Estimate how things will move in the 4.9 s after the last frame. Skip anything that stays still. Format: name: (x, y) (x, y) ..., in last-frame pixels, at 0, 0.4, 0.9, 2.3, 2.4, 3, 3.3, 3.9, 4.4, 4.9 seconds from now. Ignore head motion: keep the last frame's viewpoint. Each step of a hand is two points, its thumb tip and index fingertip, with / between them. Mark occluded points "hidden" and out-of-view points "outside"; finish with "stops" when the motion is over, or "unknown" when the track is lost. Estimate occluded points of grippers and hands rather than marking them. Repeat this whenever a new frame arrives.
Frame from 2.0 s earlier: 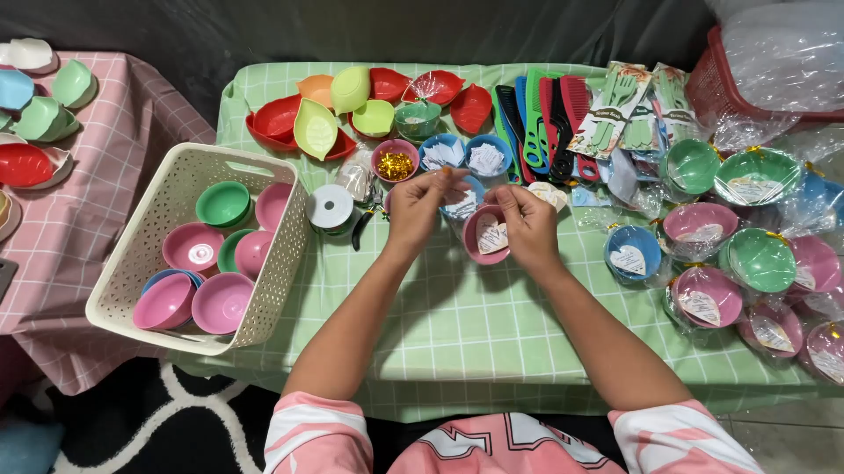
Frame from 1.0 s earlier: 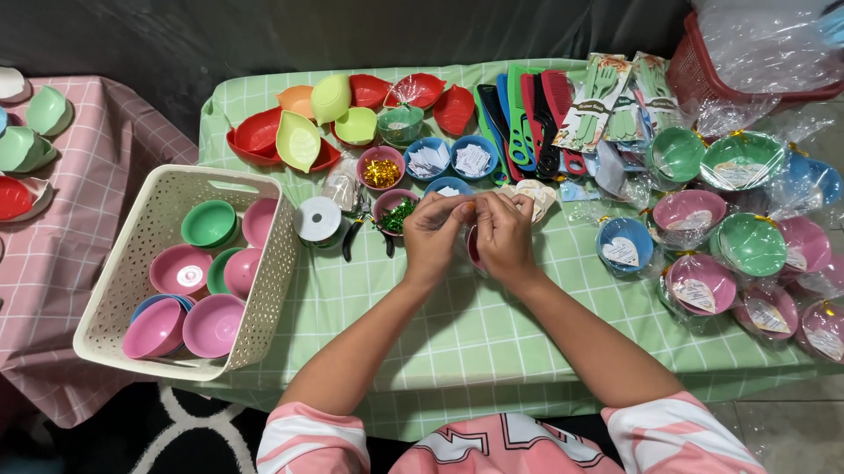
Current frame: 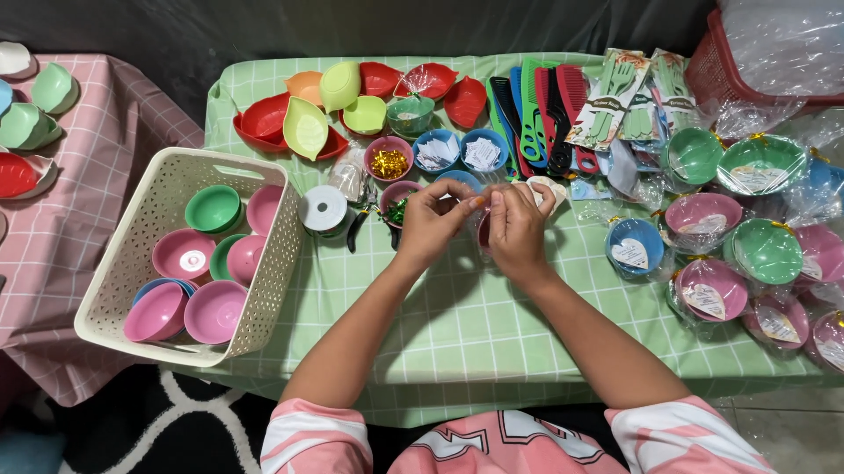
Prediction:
pink bowl with heart tag in clear wrap: (484, 233) (481, 232) (478, 232) (491, 234) (489, 234) (485, 232) (478, 245) (371, 191) (355, 190) (356, 194)
left hand: (479, 200)/(474, 194) (475, 193)/(475, 189) (473, 194)/(473, 188) (491, 218)/(498, 212) (487, 213)/(500, 206) (479, 202)/(488, 196) (483, 219)/(498, 209) (364, 154)/(376, 147) (341, 155)/(348, 146) (344, 158)/(349, 147)
right hand: (496, 191)/(488, 206) (487, 199)/(482, 205) (481, 206)/(483, 217) (490, 196)/(470, 209) (486, 197)/(469, 205) (491, 194)/(491, 183) (485, 222)/(486, 173) (432, 191)/(423, 183) (405, 225)/(402, 219) (406, 211)/(404, 208)

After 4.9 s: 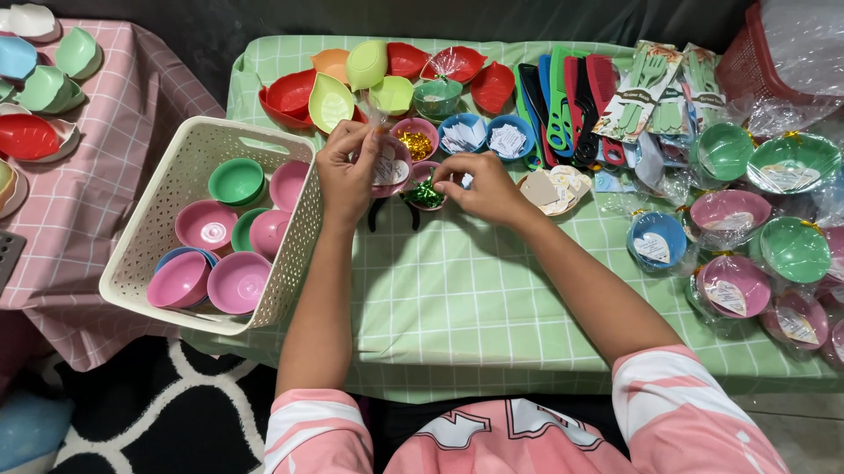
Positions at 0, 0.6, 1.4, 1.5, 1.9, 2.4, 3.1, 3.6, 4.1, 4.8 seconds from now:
pink bowl with heart tag in clear wrap: (388, 167) (438, 188) (434, 197) (432, 202) (433, 221) (436, 205) (450, 188) (452, 193) (463, 182) (456, 180)
gold twist tie: hidden (446, 145) hidden hidden hidden (446, 178) hidden hidden hidden hidden
left hand: (378, 130)/(384, 119) (433, 151)/(435, 134) (438, 160)/(423, 126) (441, 168)/(410, 108) (454, 193)/(431, 116) (441, 177)/(448, 146) (442, 170)/(447, 164) (443, 171)/(447, 172) (466, 177)/(464, 171) (454, 174)/(458, 157)
right hand: (434, 189)/(433, 185) (454, 146)/(458, 150) (438, 172)/(448, 149) (437, 184)/(438, 140) (443, 209)/(441, 183) (443, 191)/(451, 180) (446, 179)/(450, 172) (450, 168)/(456, 162) (461, 155)/(463, 153) (460, 152)/(463, 142)

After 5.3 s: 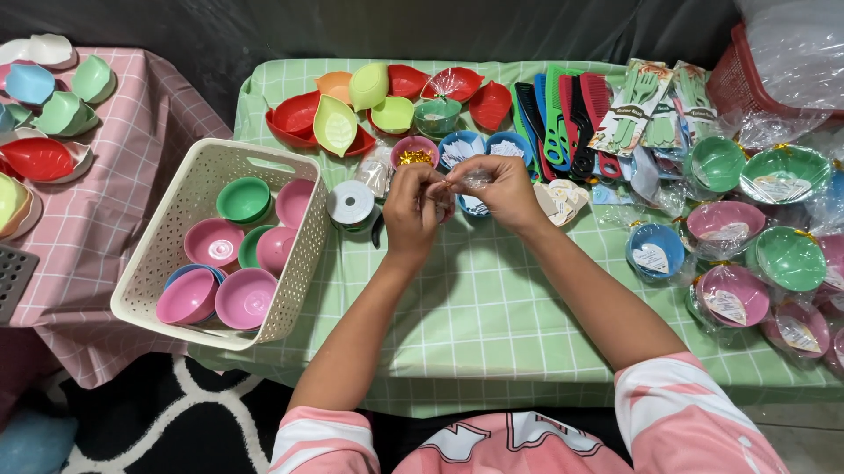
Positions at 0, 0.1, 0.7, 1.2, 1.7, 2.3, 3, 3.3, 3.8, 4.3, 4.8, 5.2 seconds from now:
pink bowl with heart tag in clear wrap: (442, 203) (442, 204) (450, 214) (467, 217) (471, 216) (448, 204) (449, 182) (453, 202) (452, 216) (454, 218) (441, 211) (451, 209)
gold twist tie: hidden hidden hidden (457, 186) hidden hidden hidden hidden hidden (436, 205) (442, 191) (446, 179)
left hand: (436, 176)/(438, 183) (433, 174)/(435, 185) (437, 180)/(437, 187) (451, 183)/(450, 173) (453, 191)/(455, 181) (440, 181)/(439, 178) (441, 180)/(442, 184) (431, 177)/(435, 176) (452, 188)/(449, 184) (456, 192)/(447, 193) (438, 179)/(433, 181) (441, 178)/(445, 172)
right hand: (443, 189)/(449, 177) (442, 187)/(448, 178) (446, 185)/(451, 183) (457, 176)/(454, 176) (453, 178)/(460, 133) (444, 179)/(443, 181) (448, 186)/(456, 186) (444, 179)/(448, 176) (445, 178)/(446, 151) (452, 166)/(459, 165) (485, 148)/(489, 119) (446, 182)/(448, 170)

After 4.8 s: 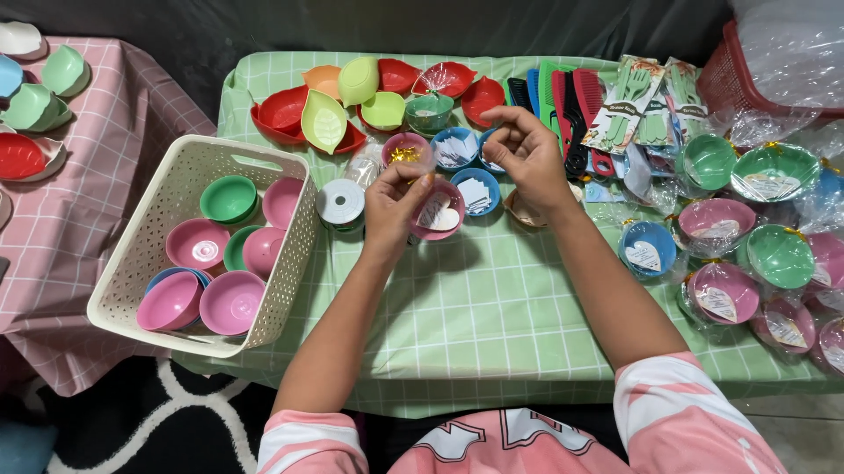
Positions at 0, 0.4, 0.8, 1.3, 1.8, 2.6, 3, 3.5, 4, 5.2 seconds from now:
left hand: (431, 176)/(426, 178) (434, 175)/(439, 169) (430, 175)/(426, 174) (432, 188)/(424, 162) (412, 168)/(411, 167) (420, 185)/(443, 171) (428, 189)/(434, 174) (430, 181)/(402, 134) (447, 185)/(442, 177) (430, 174)/(427, 181)
right hand: (479, 144)/(484, 114) (440, 180)/(442, 167) (438, 175)/(440, 168) (434, 178)/(438, 179) (431, 184)/(433, 184) (435, 191)/(438, 187) (436, 196)/(437, 195) (433, 194)/(433, 190) (451, 164)/(450, 165) (455, 164)/(448, 177)

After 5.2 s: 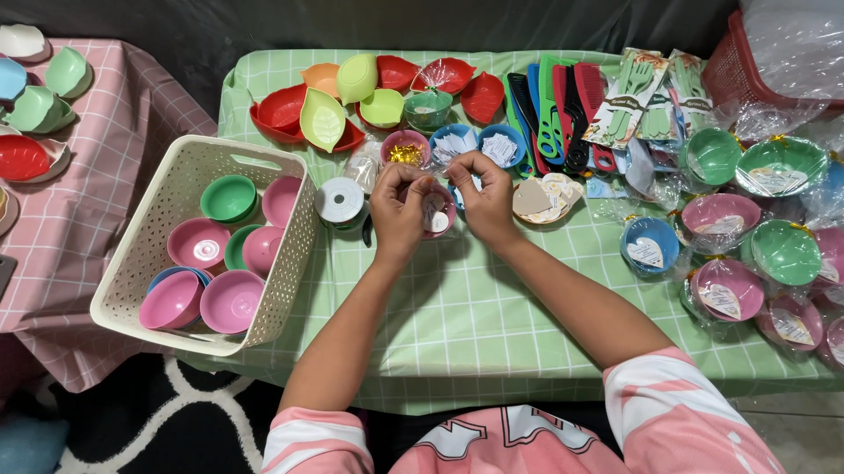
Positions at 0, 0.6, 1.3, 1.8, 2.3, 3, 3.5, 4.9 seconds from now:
pink bowl with heart tag in clear wrap: (435, 212) (443, 211) (444, 215) (681, 202) (673, 215) stops
clear plastic bag: hidden hidden hidden hidden hidden hidden (656, 189) (486, 200)
left hand: (428, 172)/(426, 179) (444, 177)/(437, 184) (427, 175)/(423, 183) (491, 211)/(485, 200) (501, 236)/(497, 232) (503, 235)/(502, 234) (510, 250)/(509, 227) (434, 183)/(431, 167)
right hand: (453, 161)/(447, 174) (443, 159)/(443, 163) (446, 266)/(454, 207) (678, 234)/(695, 210) (816, 160)/(835, 131) outside (686, 174)/(711, 167) (545, 189)/(550, 181)

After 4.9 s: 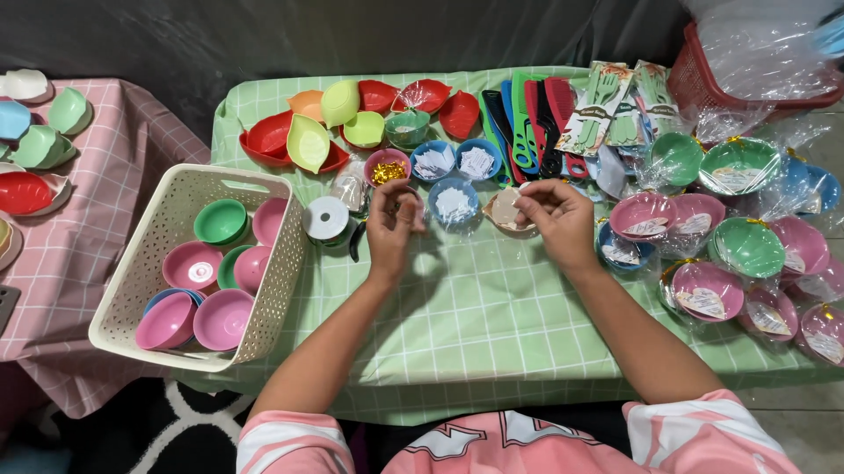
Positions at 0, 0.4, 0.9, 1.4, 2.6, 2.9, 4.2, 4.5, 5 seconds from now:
clear plastic bag: (462, 211) (477, 263) (475, 273) (467, 264) (485, 272) (509, 263) (508, 276) (499, 274) (496, 272)
pink plastic bowl: (223, 319) (223, 319) (223, 319) (225, 319) (478, 187) (475, 198) (479, 203) stops
left hand: (410, 197)/(408, 183) (450, 227)/(453, 207) (430, 251)/(426, 223) (229, 306)/(233, 291) (458, 189)/(456, 160) (460, 202)/(458, 174) (463, 202)/(465, 181) (459, 198)/(459, 175) (463, 204)/(460, 178)
right hand: (518, 197)/(522, 190) (503, 229)/(503, 179) (492, 228)/(491, 220) (499, 223)/(495, 217) (490, 233)/(494, 224) (494, 217)/(503, 208) (494, 222)/(498, 175) (494, 226)/(495, 179) (496, 218)/(502, 183)

